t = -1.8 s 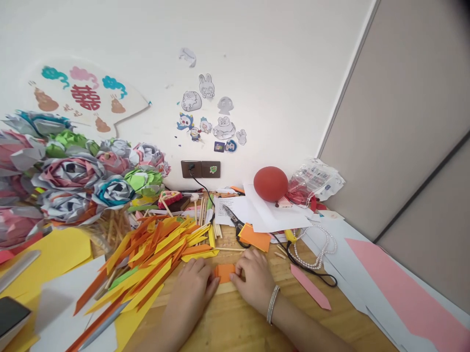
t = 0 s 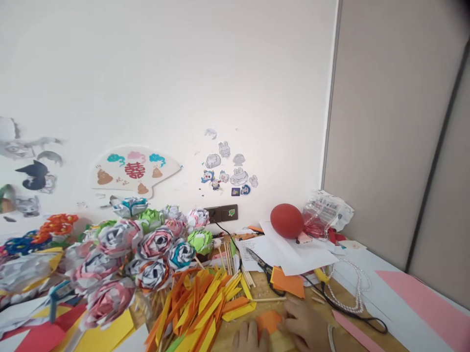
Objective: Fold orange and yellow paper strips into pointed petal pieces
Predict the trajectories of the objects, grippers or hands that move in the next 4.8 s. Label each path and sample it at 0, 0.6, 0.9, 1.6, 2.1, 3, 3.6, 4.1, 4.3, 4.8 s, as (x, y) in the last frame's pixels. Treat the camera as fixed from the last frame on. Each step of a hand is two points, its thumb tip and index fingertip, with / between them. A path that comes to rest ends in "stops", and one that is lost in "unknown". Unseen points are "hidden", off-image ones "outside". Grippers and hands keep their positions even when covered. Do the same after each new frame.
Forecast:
orange paper petal piece: (269, 321) (268, 320) (268, 319) (267, 315) (267, 320) (273, 339) (272, 342) (272, 339) (276, 337) (273, 343)

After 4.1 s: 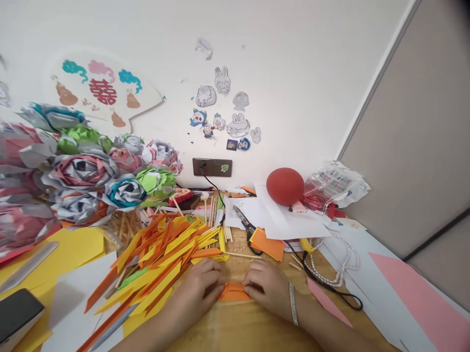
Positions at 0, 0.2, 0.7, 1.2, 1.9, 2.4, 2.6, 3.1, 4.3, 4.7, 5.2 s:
orange paper petal piece: (234, 291) (238, 292) (234, 295) (235, 299) (235, 301) (234, 304) (234, 305) (239, 299) (235, 280) (239, 291) (246, 298)
left hand: (221, 284)/(227, 289) (231, 301)/(238, 299) (222, 292)/(231, 284) (225, 292)/(228, 303) (224, 292)/(220, 308) (221, 299)/(222, 311) (223, 300)/(223, 310) (227, 305)/(235, 302) (231, 284)/(229, 297) (241, 273)/(237, 284) (246, 283)/(233, 300)
right hand: (244, 286)/(244, 291) (245, 285)/(244, 290) (244, 286)/(244, 288) (245, 287)/(245, 293) (244, 288)/(239, 292) (240, 292)/(249, 289) (239, 295)/(248, 288) (256, 293)/(243, 294) (239, 283)/(234, 273) (242, 271)/(229, 255) (242, 278)/(227, 274)

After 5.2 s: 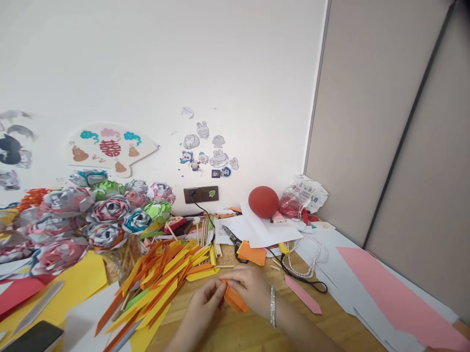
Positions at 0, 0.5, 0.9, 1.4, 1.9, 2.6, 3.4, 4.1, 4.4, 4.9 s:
orange paper petal piece: (233, 296) (230, 298) (232, 300) (226, 282) (222, 279) (223, 276) (224, 275) (223, 282) stops
left hand: (230, 281)/(223, 302) (229, 285)/(219, 304) (230, 287)/(224, 303) (218, 277)/(217, 289) (216, 276)/(215, 275) (217, 277)/(220, 272) (222, 280)/(221, 269) (225, 285)/(227, 279) (220, 282)/(223, 280) (223, 283)/(220, 272)
right hand: (229, 282)/(216, 280) (227, 288)/(216, 283) (228, 294)/(214, 282) (232, 276)/(223, 277) (236, 280)/(227, 265) (229, 279)/(230, 281) (230, 277)/(234, 266) (225, 279)/(226, 278) (229, 280)/(227, 278) (226, 282)/(224, 269)

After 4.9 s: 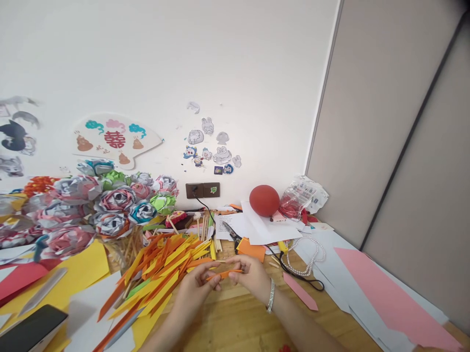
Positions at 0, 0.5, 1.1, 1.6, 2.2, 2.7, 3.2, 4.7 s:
orange paper petal piece: (225, 274) (223, 266) (220, 289) (167, 247) hidden hidden hidden hidden
orange paper petal piece: (251, 250) (251, 250) (251, 250) (251, 250) (251, 250) (249, 260) (221, 300) (220, 301)
right hand: (226, 276)/(224, 263) (233, 266)/(226, 262) (219, 285)/(218, 285) (230, 265)/(225, 263) (258, 256)/(252, 261) (243, 268)/(239, 274) (232, 301)/(229, 303) (232, 298)/(229, 301)

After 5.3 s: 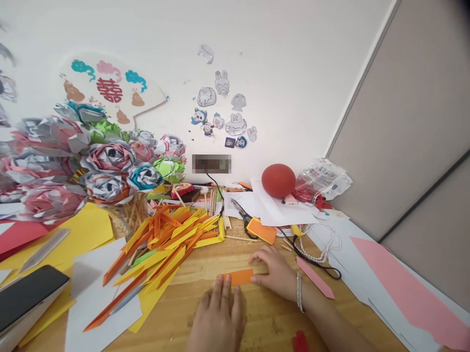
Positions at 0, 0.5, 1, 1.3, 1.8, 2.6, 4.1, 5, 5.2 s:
orange paper petal piece: (237, 278) (232, 276) (234, 273) (237, 277) (240, 276) (237, 272) stops
left hand: (235, 311)/(239, 290) (218, 294)/(224, 295) (227, 282)/(236, 286) (233, 286)/(237, 299) (231, 289)/(237, 303) (233, 282)/(232, 290) (233, 276)/(229, 282) stops
right hand: (252, 281)/(249, 265) (249, 279)/(248, 267) (247, 271)/(236, 271) (244, 280)/(236, 285) (244, 288)/(243, 294) (238, 286)/(241, 284) (235, 282)/(242, 279) (234, 288)/(242, 276) (236, 281)/(241, 274)

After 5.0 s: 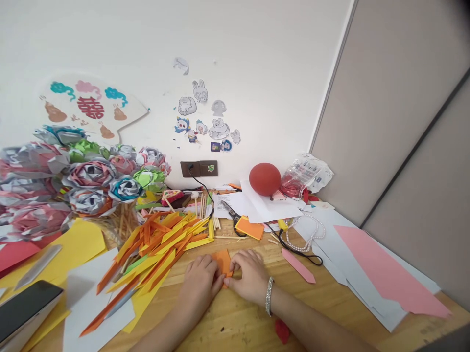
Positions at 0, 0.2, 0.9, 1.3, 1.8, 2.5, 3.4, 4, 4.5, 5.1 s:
orange paper petal piece: (223, 266) (224, 267) (220, 272) (218, 273) (213, 261) (226, 270) (226, 262) (225, 269) stops
small red paper scrap: (282, 330) (282, 330) (282, 330) (284, 332) (269, 244) stops
left hand: (221, 275)/(218, 279) (221, 274)/(218, 279) (216, 266)/(218, 253) (214, 269)/(214, 262) (212, 261)/(209, 254) (217, 279)/(223, 289) (215, 277)/(229, 280) (221, 279)/(222, 286) (224, 276)/(222, 284) (223, 274)/(223, 280)
right hand: (225, 285)/(232, 273) (227, 278)/(231, 271) (227, 296)/(225, 264) (282, 344)/(240, 290) (233, 273)/(225, 263) (231, 286)/(231, 282) (228, 272)/(231, 272) (230, 284)/(231, 282) (229, 282)/(233, 276) (229, 278)/(233, 277)

